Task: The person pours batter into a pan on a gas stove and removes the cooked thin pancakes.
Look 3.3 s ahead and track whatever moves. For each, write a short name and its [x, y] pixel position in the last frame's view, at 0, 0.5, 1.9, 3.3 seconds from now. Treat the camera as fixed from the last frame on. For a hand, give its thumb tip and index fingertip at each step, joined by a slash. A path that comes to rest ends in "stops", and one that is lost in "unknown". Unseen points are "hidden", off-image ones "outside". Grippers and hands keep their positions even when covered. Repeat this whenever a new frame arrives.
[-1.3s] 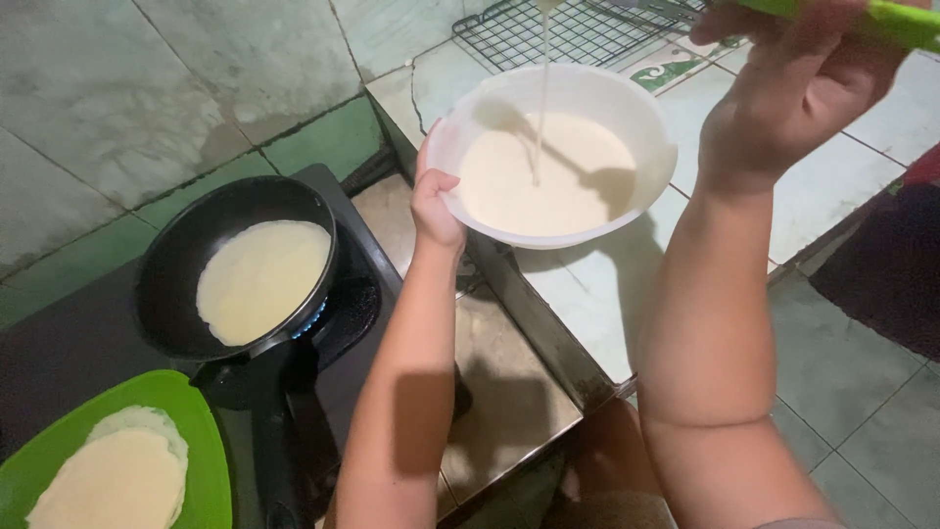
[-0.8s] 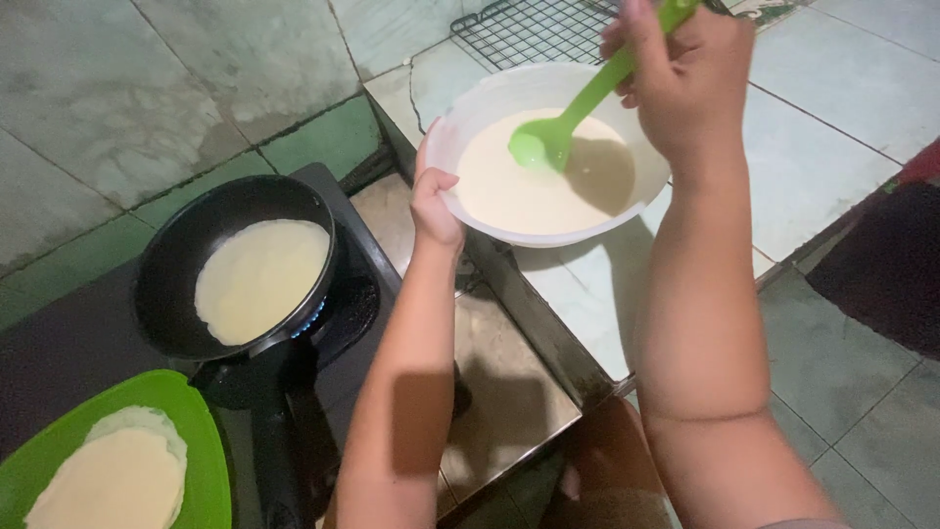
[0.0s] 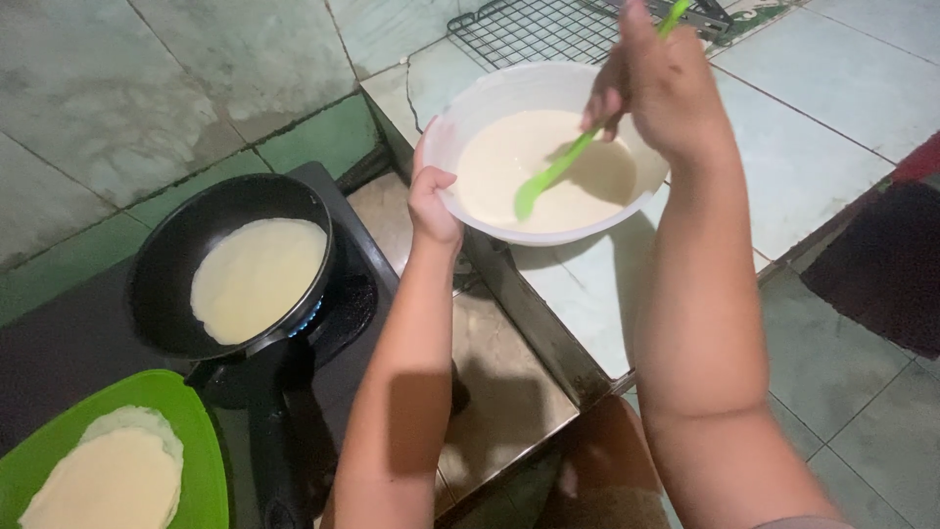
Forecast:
green plastic ladle: [592, 132] [628, 114] [641, 77] [633, 91]
right hand: [641, 5]/[617, 101] outside/[653, 74] outside/[716, 26] outside/[662, 36]

